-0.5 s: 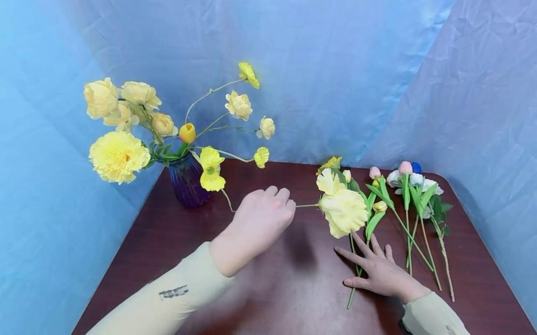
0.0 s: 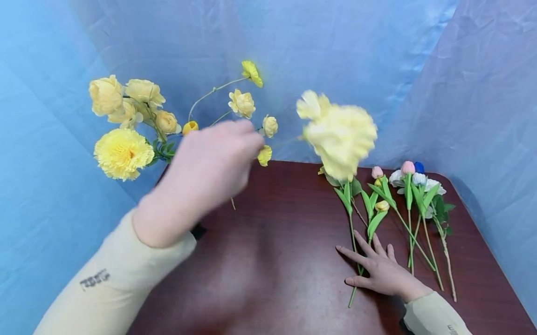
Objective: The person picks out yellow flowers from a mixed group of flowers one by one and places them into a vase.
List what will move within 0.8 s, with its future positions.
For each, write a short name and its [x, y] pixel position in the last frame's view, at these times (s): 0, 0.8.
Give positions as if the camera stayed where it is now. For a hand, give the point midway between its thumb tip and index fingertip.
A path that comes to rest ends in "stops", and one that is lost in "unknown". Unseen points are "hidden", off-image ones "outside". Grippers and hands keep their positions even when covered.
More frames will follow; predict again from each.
pale yellow ruffled poppy: [331, 135] [223, 79]
left hand: [244, 155] [202, 118]

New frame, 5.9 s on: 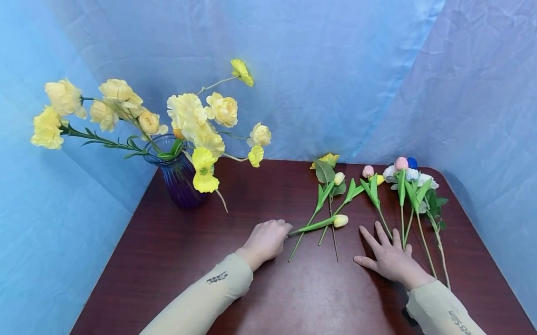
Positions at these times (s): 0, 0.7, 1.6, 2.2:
pale yellow tulip: [310, 227] [309, 220] [245, 206] [248, 137]
left hand: [287, 235] [273, 217] [216, 196] [216, 143]

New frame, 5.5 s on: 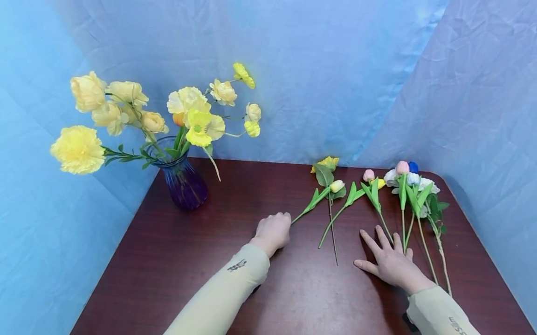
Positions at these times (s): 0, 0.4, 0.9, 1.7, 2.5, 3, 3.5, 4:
pale yellow tulip: [310, 207] [298, 211] [297, 210] [291, 202] [248, 185] [244, 167] [222, 132] [212, 114]
left hand: [286, 228] [268, 229] [285, 220] [273, 205] [232, 178] [225, 162] [203, 145] [188, 148]

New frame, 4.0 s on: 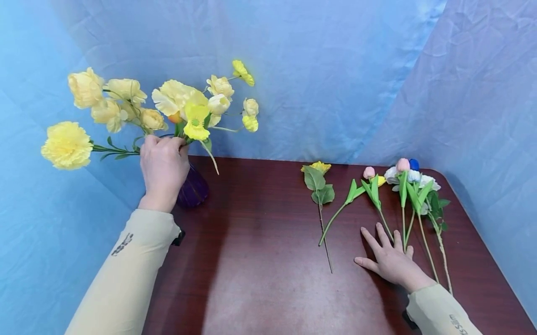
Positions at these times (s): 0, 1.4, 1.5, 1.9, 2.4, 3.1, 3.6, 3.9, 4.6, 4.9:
sunflower: [316, 181] [316, 181] [316, 181] [316, 181] [316, 181] [313, 187] [303, 194] [303, 196] [297, 192] [289, 186]
left hand: [187, 145] [264, 186] [271, 188] [296, 201] [322, 221] [298, 226] [275, 218] [274, 218] [257, 190] [243, 179]

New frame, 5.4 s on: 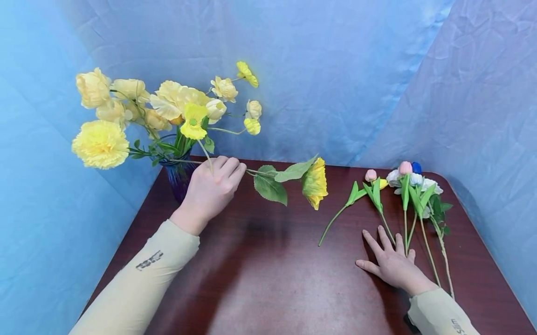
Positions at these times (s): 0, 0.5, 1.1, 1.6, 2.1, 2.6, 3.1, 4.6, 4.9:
sunflower: [289, 178] [282, 168] [264, 138] [238, 122] [207, 100] [170, 82] [164, 76] [190, 123] [190, 123]
left hand: [237, 166] [230, 158] [218, 145] [199, 141] [184, 135] [172, 126] [176, 131] [280, 201] [316, 224]

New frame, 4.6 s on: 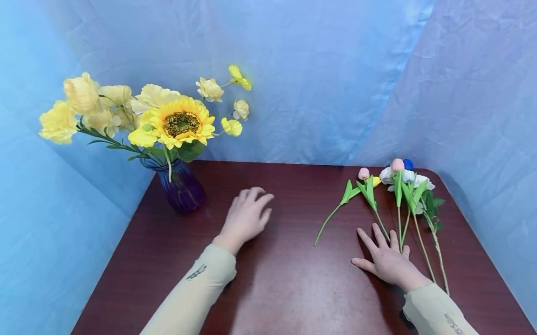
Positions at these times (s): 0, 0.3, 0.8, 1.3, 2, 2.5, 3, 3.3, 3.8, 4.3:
bright yellow tulip: [347, 197] [347, 197] [343, 197] [326, 200] [325, 200] [325, 200] [315, 200] [300, 202] [274, 211] [265, 215]
pink tulip: [371, 201] [371, 201] [371, 201] [371, 201] [358, 206] [356, 210] [373, 199] [381, 206] [375, 209] [375, 208]
left hand: [272, 202] [309, 223] [318, 238] [287, 231] [287, 226] [288, 224] [277, 227] [259, 228] [228, 235] [224, 237]

